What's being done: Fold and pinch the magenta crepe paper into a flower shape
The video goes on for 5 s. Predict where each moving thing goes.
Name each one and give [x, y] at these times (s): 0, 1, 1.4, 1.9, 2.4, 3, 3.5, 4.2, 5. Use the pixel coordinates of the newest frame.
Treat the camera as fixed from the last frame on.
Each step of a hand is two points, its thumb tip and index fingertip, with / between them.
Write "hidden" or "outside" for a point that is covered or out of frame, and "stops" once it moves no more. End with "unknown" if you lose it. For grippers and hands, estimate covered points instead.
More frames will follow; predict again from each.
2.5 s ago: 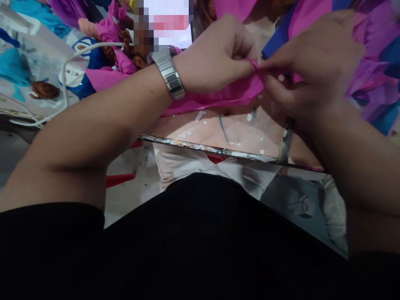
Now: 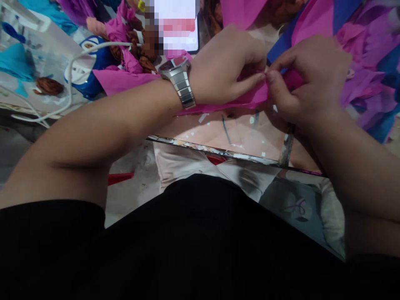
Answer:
magenta crepe paper sheet: [242, 100] [239, 97] [241, 96] [242, 97] [243, 97] [246, 105] [245, 106] [244, 110] [246, 113]
left hand: [253, 80]/[253, 82] [241, 75]/[247, 85] [263, 64]/[237, 81] [253, 74]/[250, 86] [255, 71]/[251, 80] [279, 91]/[274, 81] [260, 87]/[258, 84] [251, 94]/[254, 90] [257, 95]/[247, 94]

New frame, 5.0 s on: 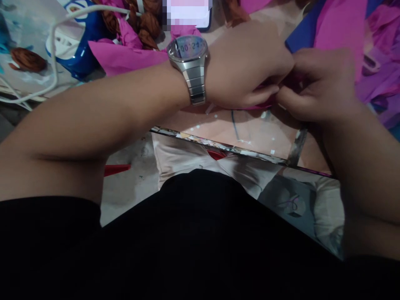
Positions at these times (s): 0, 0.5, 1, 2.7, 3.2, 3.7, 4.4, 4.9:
magenta crepe paper sheet: [258, 106] [261, 106] [263, 109] [126, 65] [131, 61] [257, 99] [259, 90] [258, 91]
left hand: [275, 85]/[260, 84] [276, 84]/[258, 85] [273, 88]/[258, 89] [270, 91]/[264, 83] [269, 86]/[254, 83] [273, 68]/[262, 63] [267, 62]/[263, 60] [265, 64]/[263, 70]

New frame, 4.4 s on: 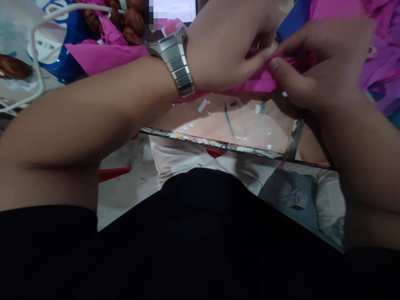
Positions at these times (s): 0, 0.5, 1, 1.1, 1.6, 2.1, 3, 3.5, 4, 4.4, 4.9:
magenta crepe paper sheet: [252, 84] [251, 85] [249, 82] [249, 83] [246, 81] [247, 78] [245, 86] [245, 88] [245, 86] [244, 88] [242, 89]
left hand: [259, 54]/[254, 53] [256, 57]/[255, 63] [249, 55]/[249, 58] [251, 59]/[250, 59] [256, 51]/[252, 57] [258, 46]/[258, 55] [260, 57]/[261, 64] [261, 58]/[263, 61] [265, 49]/[260, 63] [259, 59]/[254, 69] [257, 61]/[250, 72]
right hand: [267, 65]/[270, 61] [266, 72]/[266, 59] [270, 67]/[267, 56] [269, 66]/[265, 57] [266, 72]/[267, 54] [269, 66]/[267, 46] [269, 64]/[271, 57] [268, 68]/[273, 59] [268, 65]/[274, 53] [268, 64]/[272, 54] [272, 68]/[273, 59]

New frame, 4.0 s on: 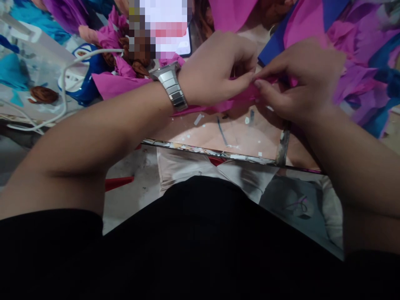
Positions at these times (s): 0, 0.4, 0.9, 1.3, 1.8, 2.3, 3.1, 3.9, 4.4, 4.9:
magenta crepe paper sheet: [234, 102] [233, 104] [231, 104] [233, 106] [233, 107] [232, 103] [232, 103] [231, 113] [233, 108] [234, 107]
left hand: [246, 74]/[245, 83] [243, 81]/[240, 88] [241, 83]/[237, 91] [244, 85]/[238, 93] [244, 86]/[235, 92] [244, 80]/[239, 88] [245, 78]/[240, 89] [243, 93]/[237, 97] [242, 84]/[237, 92] [267, 92]/[267, 84]
right hand: [251, 85]/[255, 76] [251, 84]/[254, 77] [254, 87]/[253, 81] [255, 89]/[253, 84] [253, 89]/[254, 83] [253, 87]/[252, 78] [257, 86]/[253, 77] [250, 97]/[252, 92] [254, 90]/[251, 80] [254, 88]/[257, 80]

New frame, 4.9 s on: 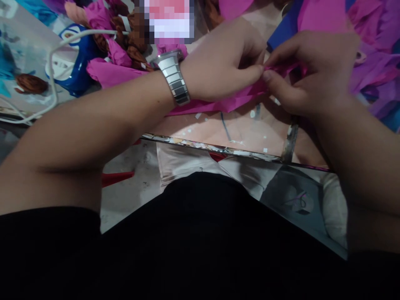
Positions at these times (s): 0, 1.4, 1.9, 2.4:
magenta crepe paper sheet: [239, 98] [237, 104] [236, 104] [237, 107]
left hand: [277, 81]/[277, 73] [247, 78]/[241, 81] [248, 77]/[241, 79] [253, 80]/[241, 80]

